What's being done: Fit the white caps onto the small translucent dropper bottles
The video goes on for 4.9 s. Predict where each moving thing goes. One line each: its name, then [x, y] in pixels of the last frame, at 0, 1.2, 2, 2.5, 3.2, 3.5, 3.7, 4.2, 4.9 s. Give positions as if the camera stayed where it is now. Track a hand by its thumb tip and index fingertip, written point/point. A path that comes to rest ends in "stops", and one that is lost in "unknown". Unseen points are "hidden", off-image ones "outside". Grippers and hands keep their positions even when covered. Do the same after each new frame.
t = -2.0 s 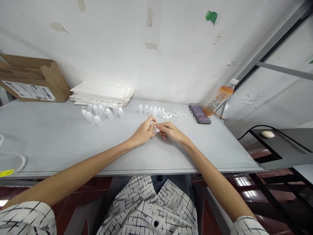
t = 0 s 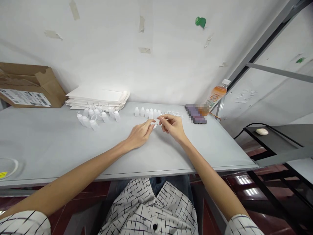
right hand: [160, 117]/[159, 120] [158, 118]/[157, 128] [162, 118]/[165, 123] [162, 115]/[160, 122] [158, 120]/[159, 125] [158, 120]/[159, 126] [158, 120]/[159, 126] [158, 121]/[159, 126] [156, 122]/[158, 129]

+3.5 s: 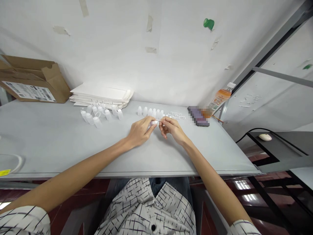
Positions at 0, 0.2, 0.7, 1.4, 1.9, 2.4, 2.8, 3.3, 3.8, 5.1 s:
translucent dropper bottle with white cap: [154, 123] [154, 123] [154, 123] [153, 125] [154, 127] [156, 124] [156, 125] [157, 127] [155, 130] [114, 119]
left hand: [155, 124]/[155, 122] [155, 125]/[155, 122] [155, 124]/[155, 123] [154, 126]/[154, 126] [154, 128]/[154, 129] [157, 126]/[157, 124] [157, 127]/[157, 125] [158, 129]/[156, 127] [157, 132]/[152, 132] [120, 120]/[114, 126]
right hand: [161, 120]/[162, 126] [162, 120]/[161, 126] [161, 121]/[162, 126] [159, 122]/[160, 129] [158, 125]/[160, 132] [163, 119]/[161, 126] [161, 122]/[162, 126] [163, 123]/[164, 127] [161, 124]/[162, 129] [167, 118]/[172, 129]

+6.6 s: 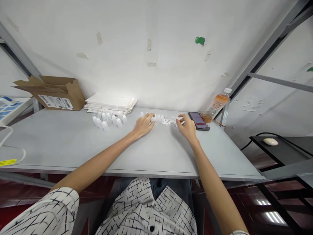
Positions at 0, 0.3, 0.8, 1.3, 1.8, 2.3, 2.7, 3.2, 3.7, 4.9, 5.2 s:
translucent dropper bottle: [153, 119] [151, 120] [149, 125] [150, 128] [151, 130] [158, 124] [160, 126] [161, 127] [160, 127] [156, 128] [156, 129]
white nozzle cap with thin tether: hidden hidden hidden [187, 122] [185, 122] [176, 123] [165, 124] [164, 126] [163, 126] [160, 129] [160, 130]
left hand: [154, 121]/[155, 117] [153, 119]/[153, 121] [154, 129]/[154, 124] [146, 129]/[152, 127] [149, 131]/[151, 129] [156, 127]/[158, 123] [160, 130]/[161, 127] [160, 131]/[161, 127] [160, 130]/[161, 127] [156, 126]/[157, 126] [156, 127]/[157, 127]
right hand: [178, 120]/[178, 117] [183, 116]/[182, 118] [190, 113]/[186, 117] [188, 121]/[187, 121] [187, 122]/[186, 122] unknown

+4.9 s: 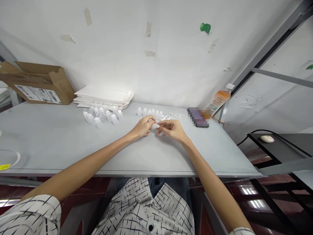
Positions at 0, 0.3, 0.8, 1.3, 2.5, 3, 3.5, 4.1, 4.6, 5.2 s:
left hand: [155, 123]/[155, 123] [155, 124]/[155, 124] [153, 122]/[154, 125] [154, 123]/[152, 125] [154, 115]/[152, 123] [156, 120]/[153, 126] [156, 120]/[156, 123] [156, 116]/[150, 127] [156, 117]/[149, 129] [156, 120]/[149, 130]

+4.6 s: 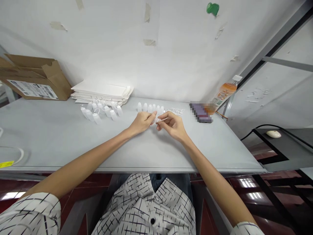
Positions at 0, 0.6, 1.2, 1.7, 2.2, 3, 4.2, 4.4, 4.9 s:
left hand: [157, 112]/[150, 125] [157, 115]/[149, 126] [154, 110]/[148, 122] [154, 112]/[147, 125] [155, 115]/[147, 126] [154, 113]/[149, 126] [160, 119]/[157, 125] [161, 122]/[160, 122] [162, 124]/[158, 122]
right hand: [158, 122]/[160, 120] [158, 122]/[161, 121] [157, 121]/[157, 119] [157, 123]/[155, 120] [157, 124]/[157, 122] [157, 123]/[157, 121] [161, 121]/[160, 121] [162, 119]/[162, 121] [188, 109]/[185, 110]

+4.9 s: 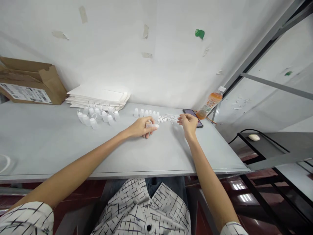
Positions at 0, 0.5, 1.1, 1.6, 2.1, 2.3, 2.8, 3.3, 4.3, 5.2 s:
small white cap: hidden [165, 120] [163, 121] [159, 122] [159, 122] [158, 123] [157, 126] [154, 126] [154, 126] [152, 128]
left hand: [159, 128]/[154, 127] [158, 130]/[157, 130] [158, 124]/[157, 128] [159, 129]/[157, 125] [158, 122]/[156, 128] [157, 121]/[155, 129] [159, 122]/[156, 128] [155, 122]/[153, 123] [153, 120]/[152, 121] [149, 123]/[148, 123]
right hand: [182, 115]/[179, 116] [166, 123]/[163, 117] [166, 120]/[165, 122] [162, 121]/[162, 122] [162, 121]/[162, 122] [160, 123]/[161, 124] [158, 123]/[156, 125] [154, 127]/[152, 127] [154, 126]/[156, 131] [152, 131]/[151, 128]

